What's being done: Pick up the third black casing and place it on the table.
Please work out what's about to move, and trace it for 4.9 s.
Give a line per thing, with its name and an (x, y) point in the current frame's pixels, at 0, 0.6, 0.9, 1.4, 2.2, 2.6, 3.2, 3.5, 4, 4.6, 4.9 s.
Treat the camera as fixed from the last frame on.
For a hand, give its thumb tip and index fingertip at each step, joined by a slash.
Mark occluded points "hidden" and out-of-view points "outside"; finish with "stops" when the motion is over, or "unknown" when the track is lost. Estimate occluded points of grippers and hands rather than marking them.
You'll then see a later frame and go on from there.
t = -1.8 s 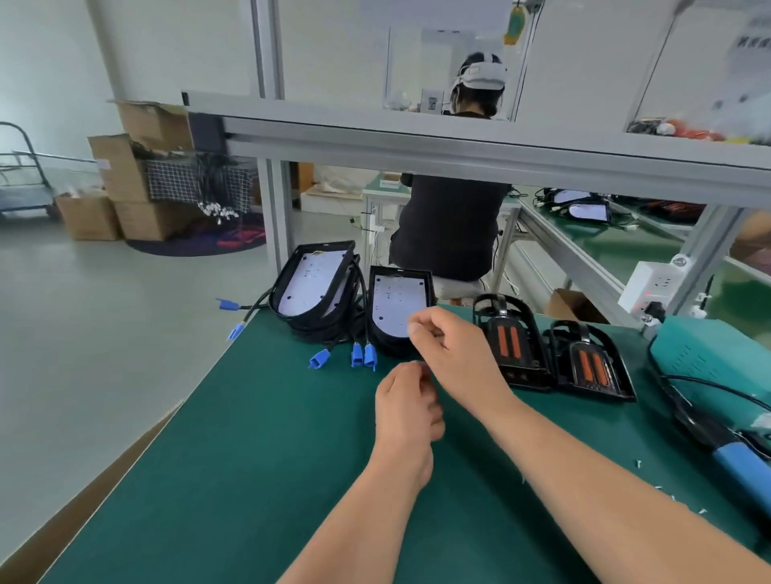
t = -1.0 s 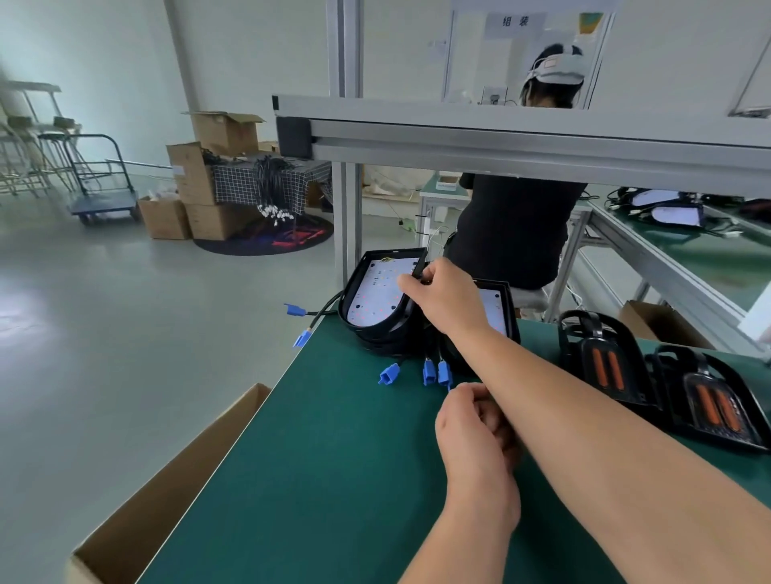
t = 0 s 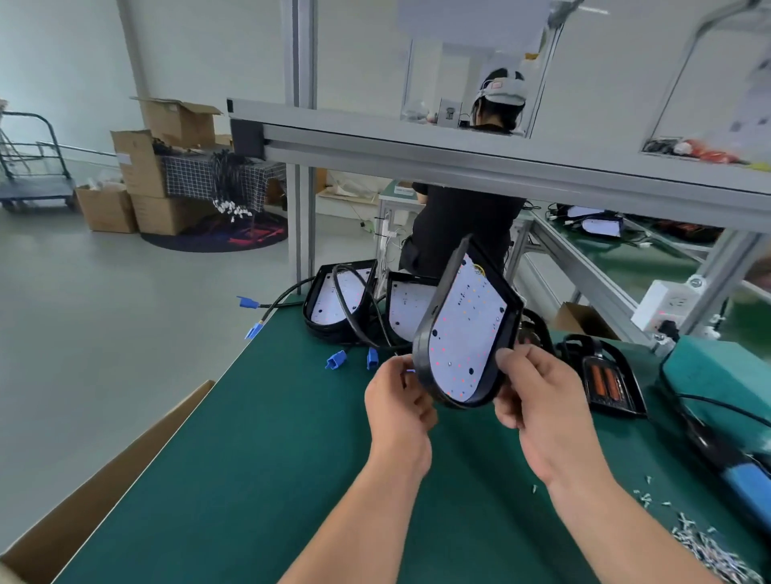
black casing with white LED board and cable: (467, 325) (546, 450) (509, 472) (502, 472) (530, 529) (523, 528) (519, 507) (515, 508) (518, 529) (535, 544) (529, 542)
black cover with two orange strips: (530, 332) (530, 332) (530, 332) (530, 332) (521, 349) (517, 340) (539, 349) (547, 391) (531, 466) (542, 518) (539, 522)
left hand: (412, 374)/(415, 377) (354, 378)/(355, 372) (368, 371)/(366, 393) (471, 426)/(463, 428) (515, 462)/(498, 471) (489, 474)/(464, 479) (490, 449)/(491, 452) (477, 443)/(486, 456) (462, 373)/(462, 444) (512, 461)/(446, 442) (507, 478)/(477, 484)
right hand: (496, 356)/(512, 383) (576, 484)/(597, 502) (550, 505)/(555, 503) (538, 498)/(544, 509) (526, 353)/(550, 353) (500, 347)/(539, 339) (545, 377)/(556, 351) (566, 433)/(552, 375) (578, 503)/(537, 437) (598, 553)/(546, 491) (591, 552)/(543, 493)

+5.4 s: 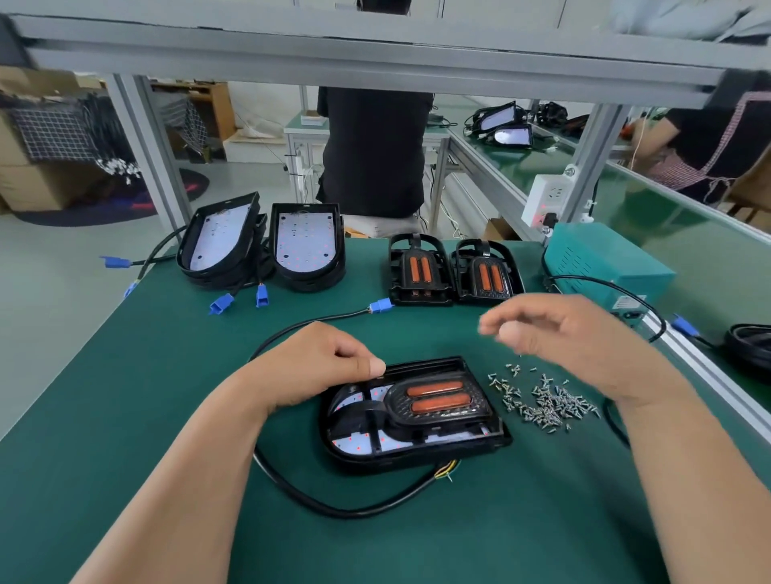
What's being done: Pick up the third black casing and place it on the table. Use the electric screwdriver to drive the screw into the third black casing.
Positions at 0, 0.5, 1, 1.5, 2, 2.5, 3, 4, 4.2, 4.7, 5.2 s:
blue and black electric screwdriver: (608, 345) (608, 342) (606, 343) (607, 349) (607, 349) (607, 349) (605, 357) (601, 312) (603, 301) (580, 260) (540, 283)
left hand: (383, 369)/(376, 378) (350, 329)/(359, 338) (342, 340)/(362, 339) (376, 366)/(329, 370) (382, 367)/(368, 380) (379, 369)/(361, 384) (382, 373)/(368, 386) (343, 327)/(358, 323) (357, 316)/(367, 328) (370, 326)/(382, 330) (379, 343)/(396, 339)
right hand: (497, 332)/(483, 323) (581, 360)/(611, 335) (590, 359)/(613, 328) (438, 422)/(417, 378) (427, 449)/(408, 388) (471, 376)/(449, 340) (574, 333)/(594, 333) (591, 320)/(606, 328) (589, 288)/(579, 287) (565, 225)/(556, 234) (530, 249)/(535, 258)

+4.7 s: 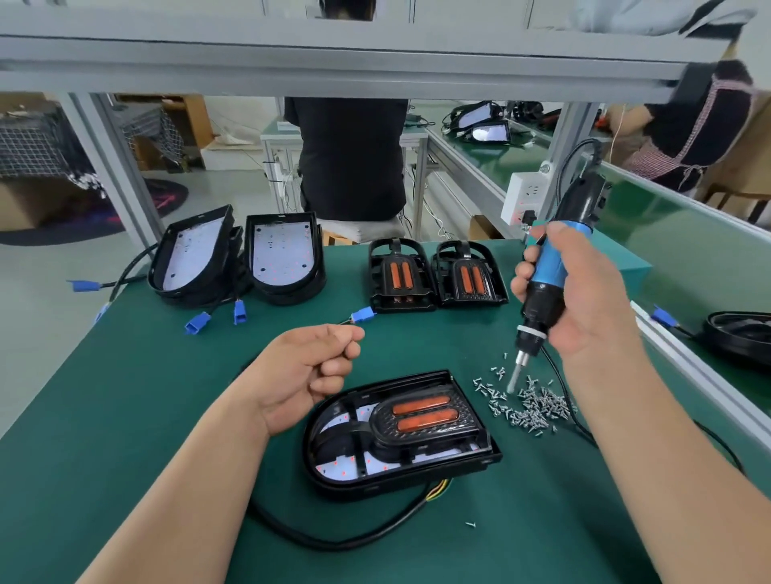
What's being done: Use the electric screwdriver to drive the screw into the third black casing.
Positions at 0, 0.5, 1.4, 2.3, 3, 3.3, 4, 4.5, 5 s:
blue and black electric screwdriver: (555, 263) (518, 286) (491, 292) (491, 293) (486, 293) (481, 294) (487, 300) (479, 299) (449, 301)
small silver screw: hidden hidden (383, 352) (383, 354) (384, 354) (384, 361) (381, 364) (377, 381) (362, 410)
left hand: (350, 339)/(363, 342) (362, 355)/(378, 350) (376, 361)/(384, 354) (376, 359)/(384, 354) (379, 361)/(387, 354) (381, 362)/(387, 355) (373, 348)/(391, 357) (348, 397)/(304, 402) (343, 406)/(343, 410)
right hand: (540, 227)/(532, 235) (507, 252)/(513, 261) (483, 255)/(485, 257) (483, 257)/(486, 255) (480, 255)/(482, 261) (475, 253)/(475, 262) (482, 261)/(480, 272) (468, 261)/(468, 267) (438, 265)/(432, 258)

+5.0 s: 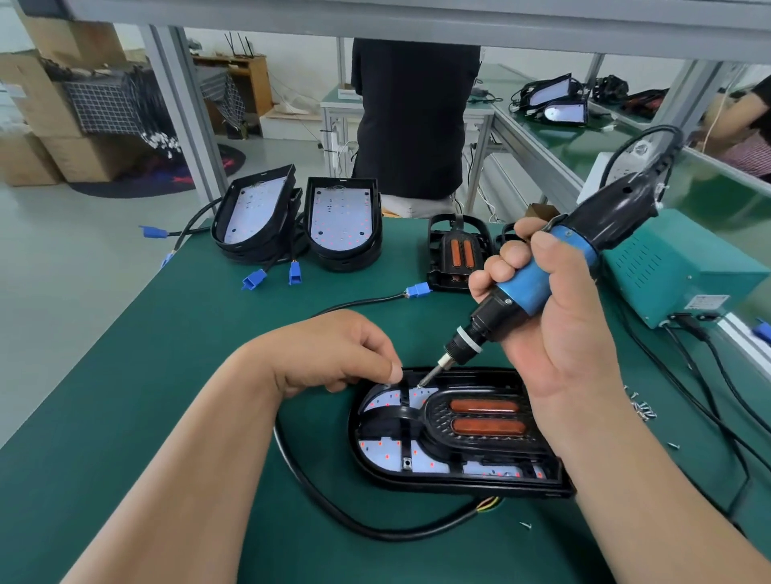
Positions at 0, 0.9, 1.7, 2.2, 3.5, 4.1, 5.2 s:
blue and black electric screwdriver: (537, 279) (517, 280) (492, 280) (492, 289) (578, 280) (581, 276) (574, 278)
small silver screw: (419, 387) (408, 394) (403, 398) hidden hidden hidden hidden
left hand: (397, 379)/(396, 383) (399, 378)/(397, 380) (404, 377)/(403, 383) (408, 382)/(400, 387) (403, 300)/(406, 314) (416, 331)/(423, 329) (418, 341)/(429, 332)
right hand: (524, 240)/(516, 231) (491, 259)/(485, 236) (462, 261)/(439, 241) (447, 277)/(434, 249) (575, 241)/(572, 226) (586, 233)/(580, 225) (575, 235)/(572, 227)

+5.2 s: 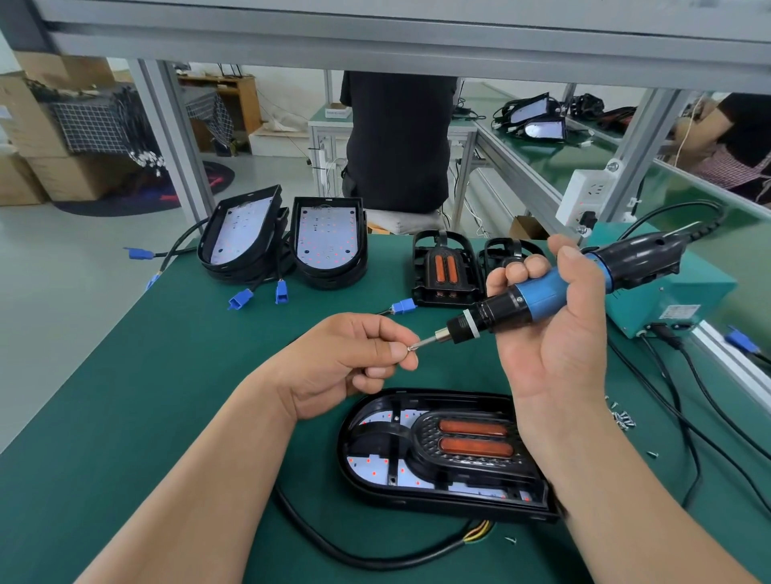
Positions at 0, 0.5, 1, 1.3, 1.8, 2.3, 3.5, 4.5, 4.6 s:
black casing with white LED board and cable: (447, 454) (447, 454) (447, 454) (447, 454) (445, 452) (427, 430) (433, 424) (436, 426) (442, 430)
blue and black electric screwdriver: (548, 294) (536, 286) (543, 296) (554, 296) (594, 296) (616, 288) (587, 278) (617, 283) (617, 285)
small silver screw: (408, 350) (407, 347) (411, 344) (414, 336) (455, 352) (485, 384) (482, 383) hidden hidden
left hand: (402, 358)/(412, 349) (399, 354)/(405, 346) (404, 347)/(414, 341) (395, 339)/(407, 352) (430, 390)/(409, 399) (406, 378)/(390, 384) (412, 379)/(394, 386) (417, 377)/(403, 384) (405, 346)/(404, 359)
right hand: (547, 253)/(544, 245) (544, 242)/(532, 255) (557, 253)/(536, 271) (570, 255)/(547, 270) (600, 253)/(586, 269) (612, 243)/(597, 246) (561, 254)/(555, 239) (598, 249)/(591, 232) (609, 245)/(598, 230)

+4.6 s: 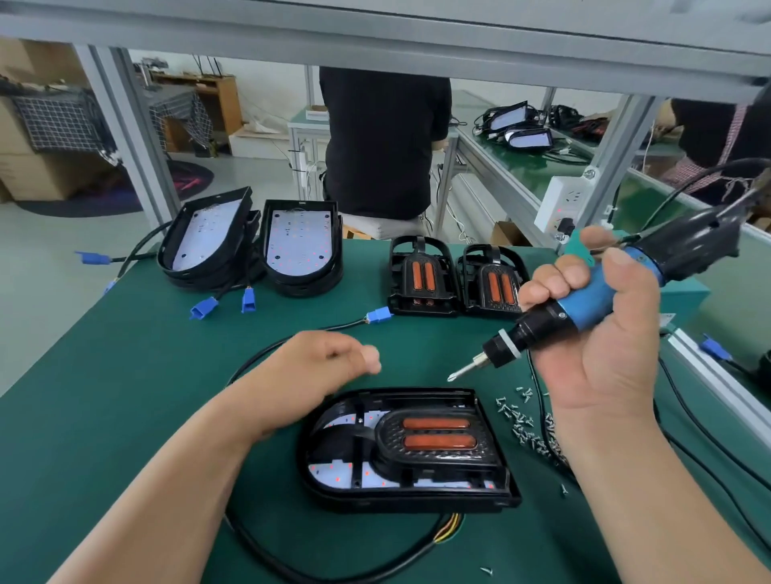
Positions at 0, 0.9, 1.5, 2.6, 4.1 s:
blue and black electric screwdriver: (596, 296) (546, 299) (538, 295) (542, 295) (523, 285)
small silver screw: hidden (371, 348) (388, 356) (392, 354) (378, 333)
left hand: (377, 360)/(377, 374) (369, 359)/(380, 351) (380, 362)/(382, 365) (383, 357)/(383, 369) (369, 338)/(371, 351)
right hand: (587, 254)/(577, 239) (542, 254)/(537, 250) (538, 250)/(534, 246) (545, 252)/(542, 249) (513, 260)/(509, 266)

